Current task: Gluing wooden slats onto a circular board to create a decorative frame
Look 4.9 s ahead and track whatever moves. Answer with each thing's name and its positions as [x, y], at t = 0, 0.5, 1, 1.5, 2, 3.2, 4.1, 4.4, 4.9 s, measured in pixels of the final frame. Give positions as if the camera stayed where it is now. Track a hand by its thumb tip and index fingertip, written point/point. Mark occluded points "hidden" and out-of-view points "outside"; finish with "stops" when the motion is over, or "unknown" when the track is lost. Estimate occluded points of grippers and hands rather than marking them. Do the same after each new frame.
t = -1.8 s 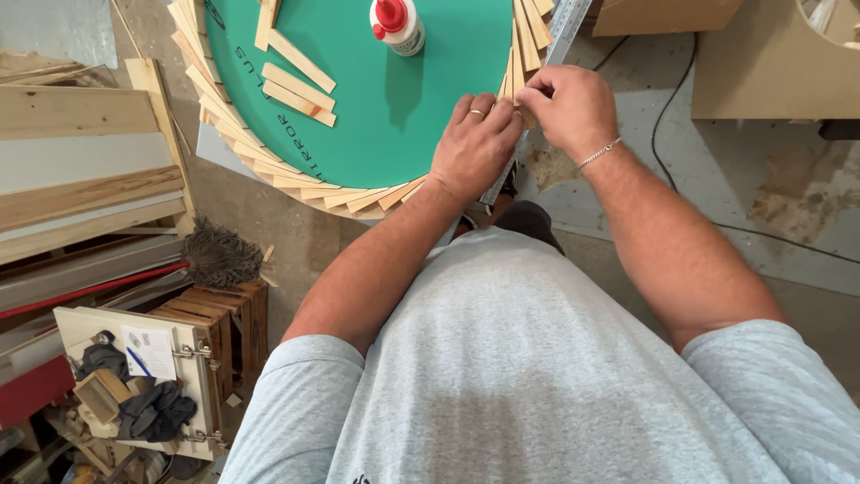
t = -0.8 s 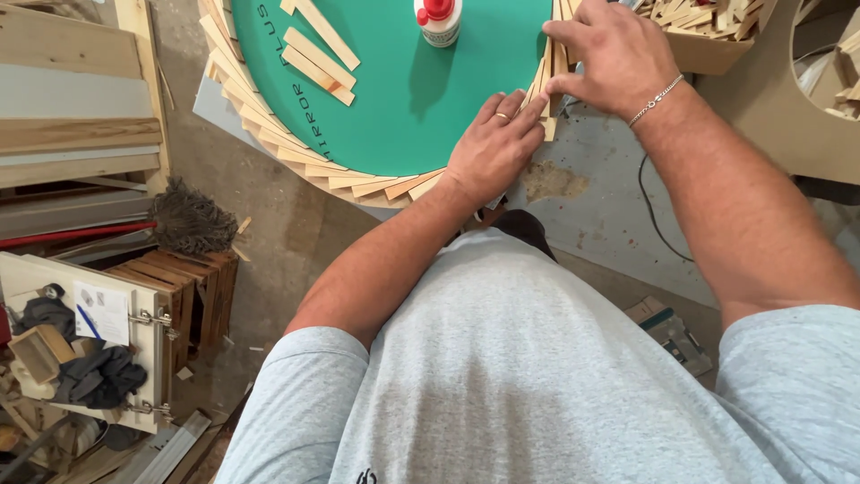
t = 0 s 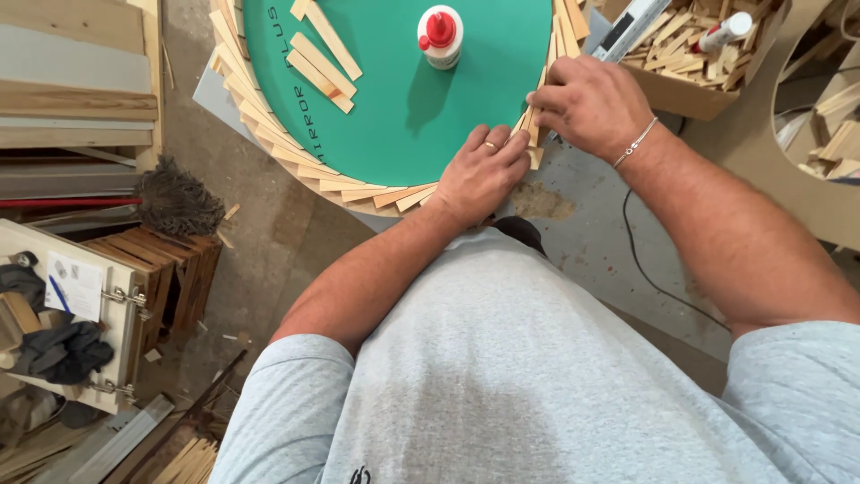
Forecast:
small wooden spacer block: [535, 157] [535, 157] [537, 152] [530, 153] [538, 161] [562, 143] [560, 126] stops
left hand: [518, 156]/[517, 160] [520, 162]/[524, 157] [518, 166]/[516, 165] [512, 164]/[507, 152] [444, 243]/[438, 239] [525, 162]/[495, 155] [555, 124]/[556, 125] stops
right hand: [534, 112]/[535, 101] [536, 130]/[531, 120] [541, 152]/[541, 162] [547, 157]/[546, 168] [542, 165]/[543, 174] [568, 150]/[575, 160] [578, 108]/[584, 82] [567, 93]/[567, 15] [561, 104]/[564, 25]

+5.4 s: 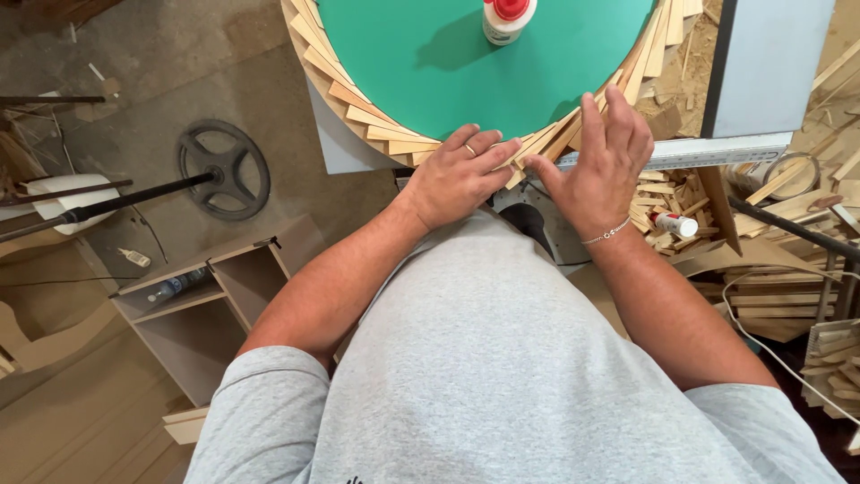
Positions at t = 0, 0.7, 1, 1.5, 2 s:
left hand: [505, 167]/[505, 172] [507, 171]/[503, 170] [501, 178]/[500, 174] [473, 178]/[477, 166] [517, 153]/[500, 95]
right hand: [524, 156]/[584, 100] [528, 159]/[548, 143] [520, 192]/[535, 198] [544, 189]/[536, 190] [569, 162]/[581, 156]

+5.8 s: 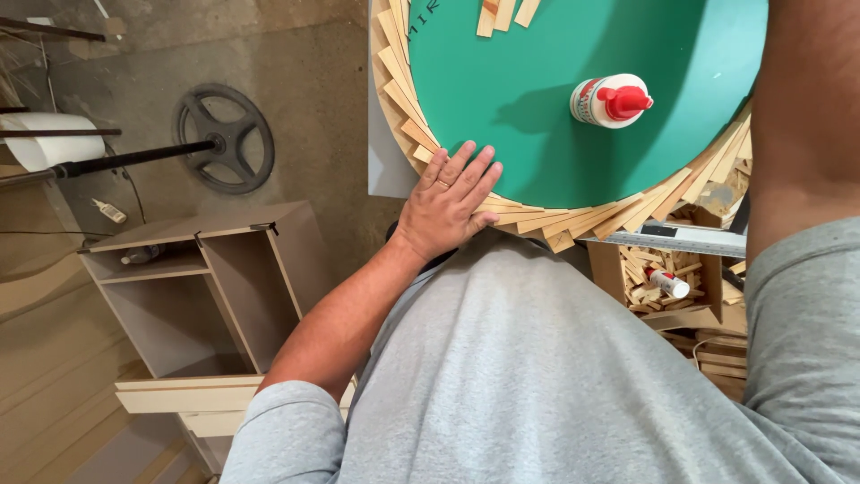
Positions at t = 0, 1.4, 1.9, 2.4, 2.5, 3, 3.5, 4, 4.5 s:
left hand: [502, 220]/[503, 166] [546, 242]/[551, 181] [421, 207]/[403, 177] [411, 196]/[401, 172] [408, 189]/[400, 166] [452, 225]/[461, 186] [473, 229]/[488, 205] [489, 214]/[500, 207] [440, 179]/[442, 143]

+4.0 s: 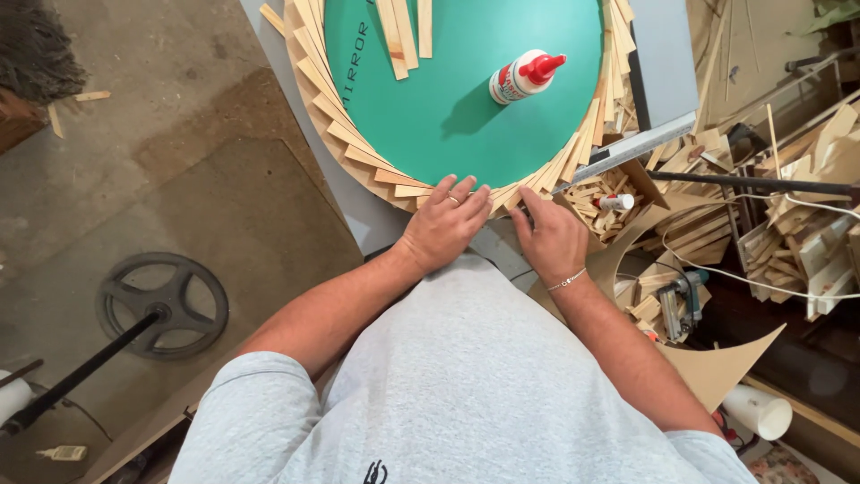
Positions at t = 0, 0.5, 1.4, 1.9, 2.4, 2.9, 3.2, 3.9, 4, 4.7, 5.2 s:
round green board with wooden slat rim: [461, 67] [461, 67] [509, 52] [520, 40] [550, 37] [535, 75] stops
small wooden spacer block: [543, 202] [543, 202] [543, 202] [543, 202] [543, 202] [543, 202] [436, 211] hidden hidden hidden [431, 214]
left hand: [484, 212]/[489, 203] [436, 204]/[427, 174] [311, 147]/[349, 148] [253, 71]/[304, 79] [286, 78]/[333, 88] [418, 225]/[412, 218] [456, 229]/[451, 219] [482, 208]/[474, 208] [481, 209]/[473, 208] [476, 213]/[464, 190] [437, 221]/[434, 227]
right hand: [512, 211]/[523, 190] [577, 200]/[578, 190] outside outside/[629, 34] [682, 7]/[641, 36] [556, 186]/[555, 184] [500, 222]/[505, 212] [494, 210]/[517, 200] [495, 210]/[517, 201] [505, 191]/[521, 179] [465, 216]/[490, 198]

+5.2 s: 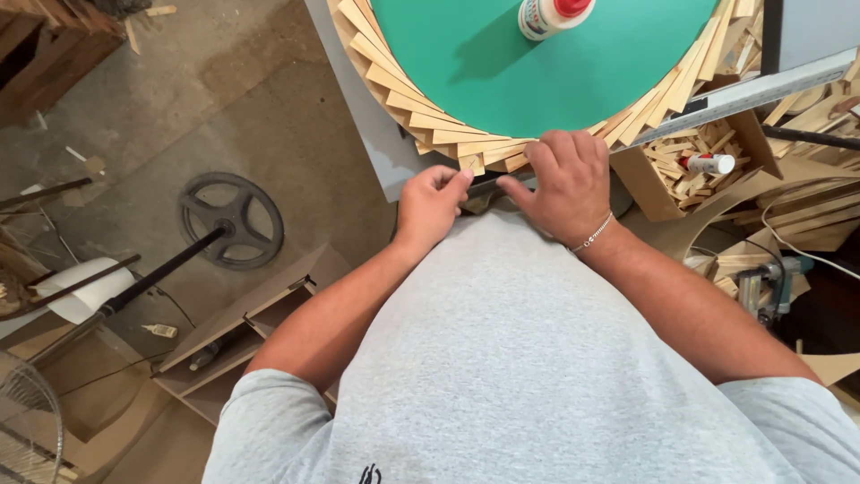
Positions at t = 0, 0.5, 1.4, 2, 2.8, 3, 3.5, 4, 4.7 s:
small wooden spacer block: [472, 164] [470, 165] [490, 175] [496, 171] stops
left hand: [470, 177]/[466, 182] [462, 174]/[463, 179] [483, 185]/[473, 197] [487, 179]/[484, 185] stops
right hand: [500, 175]/[532, 156] [505, 170]/[537, 153] [569, 142]/[592, 131] [528, 164]/[550, 141] [521, 169]/[562, 136] [517, 167]/[561, 135] [514, 167]/[559, 135] [548, 148]/[590, 132] [534, 149]/[578, 132]

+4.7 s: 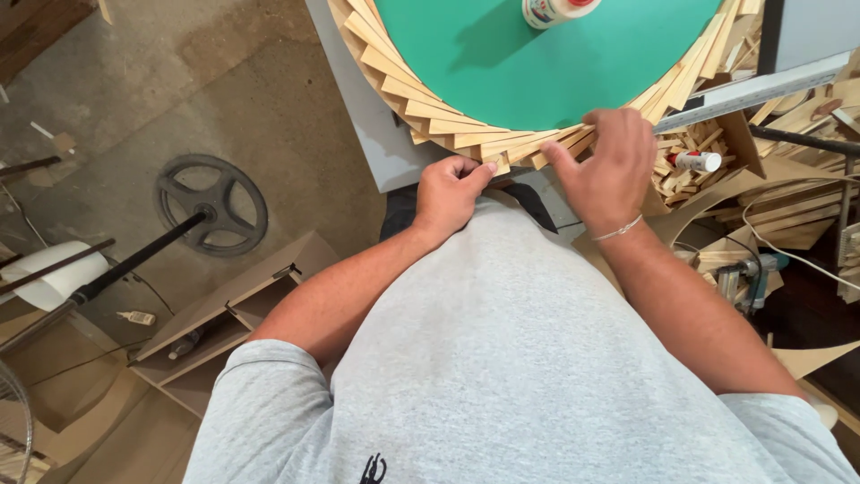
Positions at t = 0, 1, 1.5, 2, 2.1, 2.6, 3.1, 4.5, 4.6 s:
small wooden spacer block: [497, 163] [496, 163] [507, 183] [522, 169] stops
left hand: [489, 168]/[484, 178] [495, 175]/[491, 177] [502, 195]/[496, 196] [517, 185]/[513, 192] [517, 182]/[515, 188] [519, 178]/[516, 182] stops
right hand: [538, 144]/[583, 128] [564, 166]/[583, 151] [533, 164]/[558, 160] [576, 148]/[596, 149] [586, 145]/[602, 144] [546, 170]/[559, 160] [555, 193]/[552, 163] [560, 169]/[556, 150] [561, 170]/[557, 152]

